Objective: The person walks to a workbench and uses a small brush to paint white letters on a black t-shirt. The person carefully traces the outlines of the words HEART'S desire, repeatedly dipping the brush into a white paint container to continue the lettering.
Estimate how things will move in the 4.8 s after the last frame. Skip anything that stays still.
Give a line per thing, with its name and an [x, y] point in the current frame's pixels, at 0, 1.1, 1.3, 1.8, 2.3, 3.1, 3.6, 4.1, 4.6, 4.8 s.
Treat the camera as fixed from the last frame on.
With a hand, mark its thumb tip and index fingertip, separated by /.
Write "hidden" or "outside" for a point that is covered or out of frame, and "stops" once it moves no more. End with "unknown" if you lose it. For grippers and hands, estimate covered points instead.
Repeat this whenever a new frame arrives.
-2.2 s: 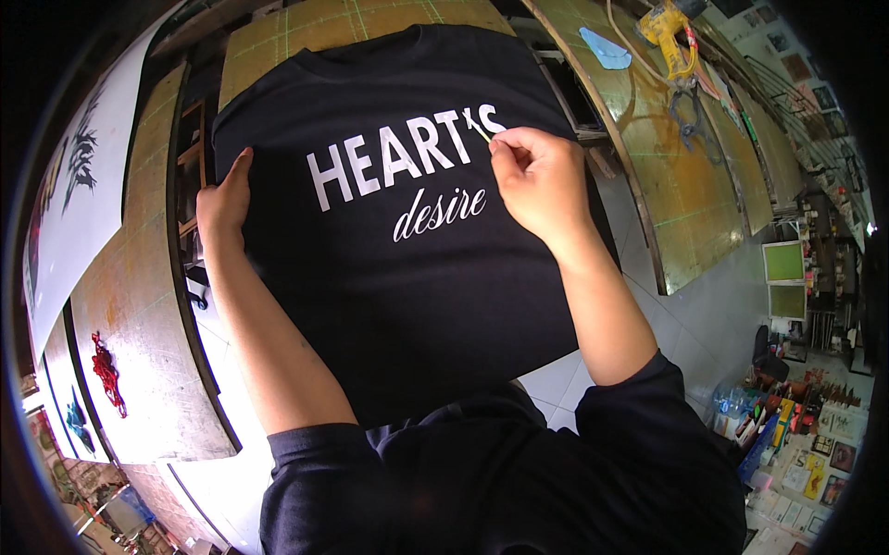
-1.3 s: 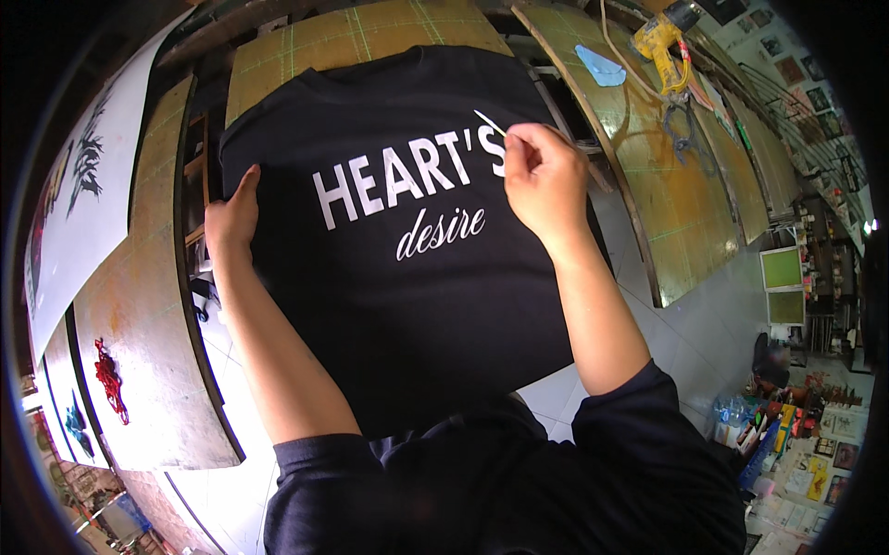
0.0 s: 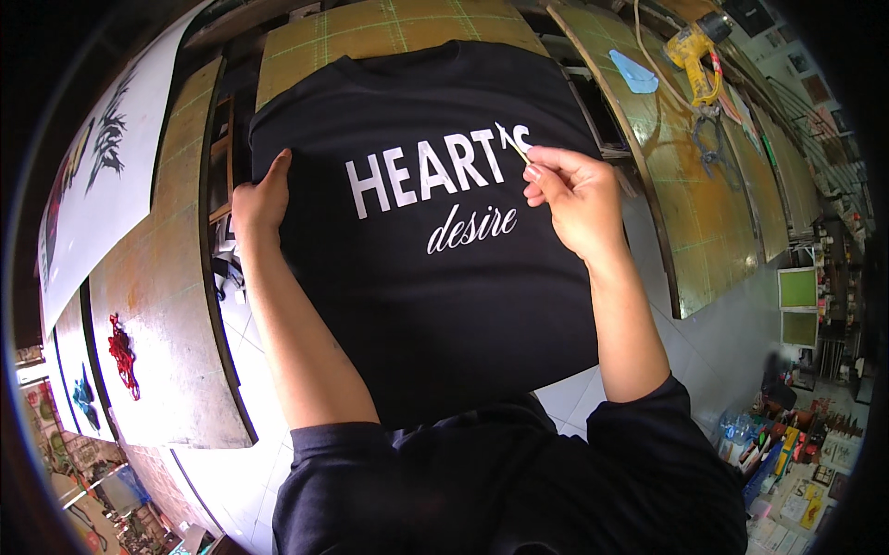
small thin paintbrush: [517, 148] [375, 191] [384, 172] [384, 180] stops
right hand: [533, 167]/[524, 155] [400, 199]/[398, 200] [417, 170]/[406, 167] [416, 175]/[405, 171] [415, 174]/[408, 173] [420, 179]/[407, 174] [427, 186]/[411, 178] [417, 168]/[410, 166] [421, 177]/[410, 174] [421, 180]/[410, 178]

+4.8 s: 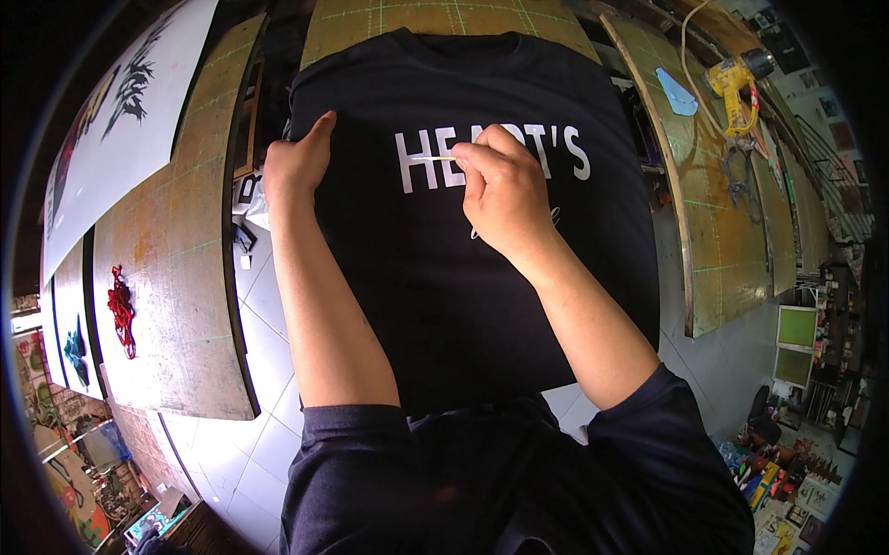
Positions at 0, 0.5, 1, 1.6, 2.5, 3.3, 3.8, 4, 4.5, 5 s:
small thin paintbrush: [435, 158] [436, 158] [435, 157] [440, 154] [446, 154] [438, 179] stops
right hand: [469, 164]/[459, 160] [472, 164]/[458, 157] [474, 166]/[458, 159] [471, 155]/[465, 152] [478, 163]/[475, 158] [449, 200]/[452, 203] [451, 195]/[460, 208] [447, 197]/[457, 207] [450, 192]/[457, 206] [447, 207]/[453, 212]

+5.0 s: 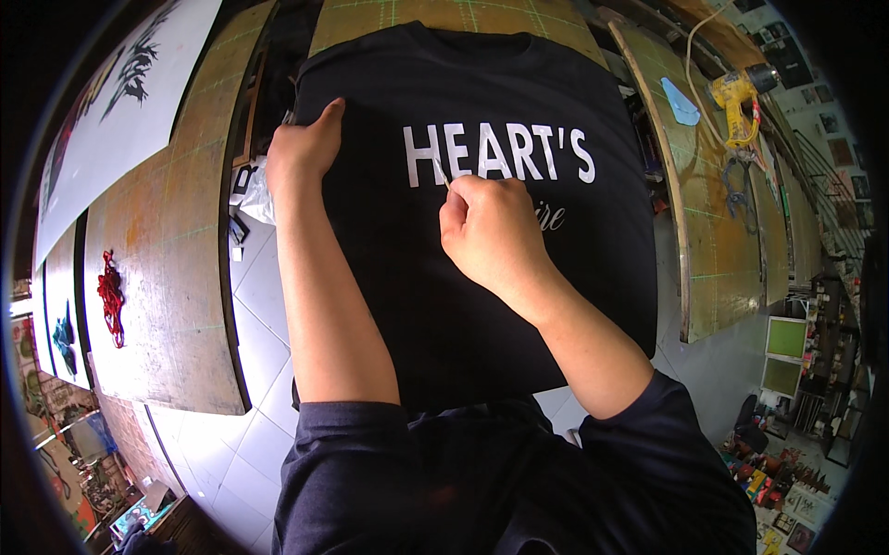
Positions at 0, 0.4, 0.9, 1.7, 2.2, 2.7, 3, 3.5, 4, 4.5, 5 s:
small thin paintbrush: [442, 171] [451, 154] [427, 175] [422, 161] [420, 162] [418, 160] [418, 160] [420, 164] stops
right hand: [451, 203]/[458, 208] [464, 177]/[464, 177] [439, 197]/[448, 203] [434, 181]/[432, 181] [428, 187]/[429, 194] [424, 201]/[425, 203] [423, 203]/[422, 205] [428, 199]/[432, 201] [431, 189]/[436, 199] [427, 198]/[434, 201] [432, 191]/[434, 195]

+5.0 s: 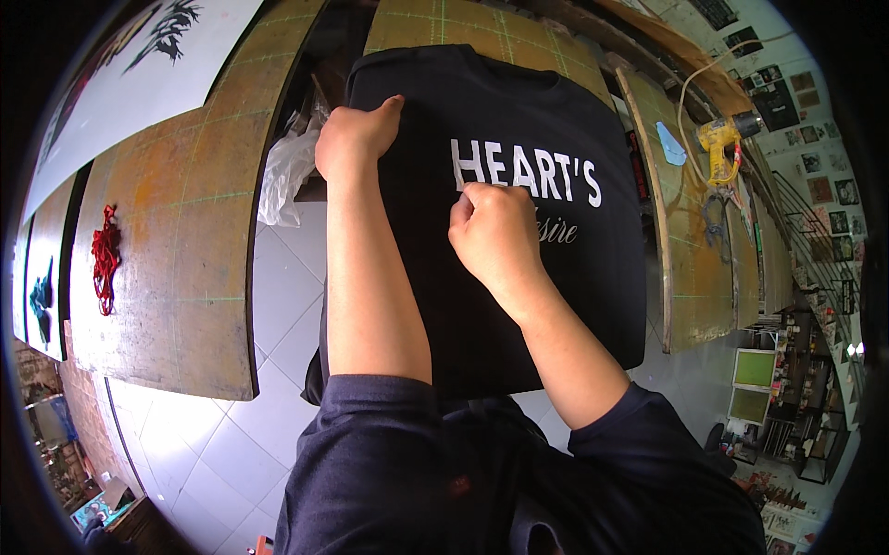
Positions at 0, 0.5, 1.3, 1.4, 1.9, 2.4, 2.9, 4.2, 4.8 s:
small thin paintbrush: [460, 176] [463, 175] [480, 173] [473, 177] [469, 183] [470, 184] [470, 166] [463, 176] [475, 181]
left hand: [406, 100]/[347, 128] [404, 100]/[345, 127] [409, 115]/[346, 136] [401, 111]/[334, 135] [424, 161]/[344, 85] [416, 172]/[342, 79] [434, 140]/[347, 81] [431, 139]/[346, 87] [428, 156]/[348, 77]
right hand: [468, 197]/[468, 202] [471, 191]/[468, 193] [494, 192]/[490, 190] [489, 195]/[485, 194] [488, 196]/[487, 200] [482, 199]/[483, 204] [478, 181]/[478, 177] [478, 191]/[475, 193] [489, 195]/[489, 199]

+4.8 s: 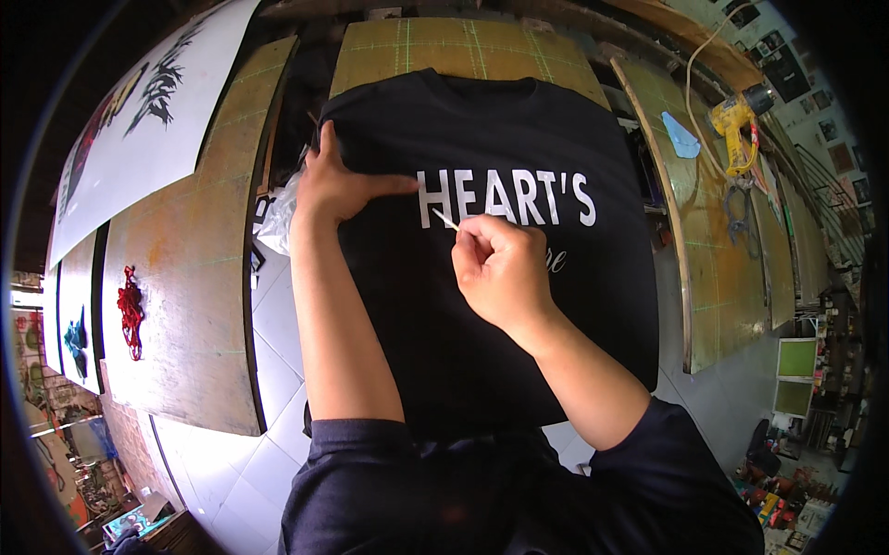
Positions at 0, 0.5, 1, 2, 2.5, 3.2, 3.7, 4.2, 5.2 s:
small thin paintbrush: [446, 219] [437, 222] [436, 212] [510, 167] [474, 200] [465, 205] [478, 198] [489, 190] [488, 194]
left hand: [407, 193]/[321, 124] [400, 215]/[323, 127] [388, 168]/[327, 121] [385, 156]/[326, 118] stops
right hand: [463, 232]/[463, 235] [451, 235]/[452, 239] [455, 227]/[454, 228] [540, 180]/[542, 174] [487, 217]/[490, 221] [475, 232]/[477, 234] [492, 215]/[490, 214] [515, 192]/[512, 188] [517, 196]/[511, 191]

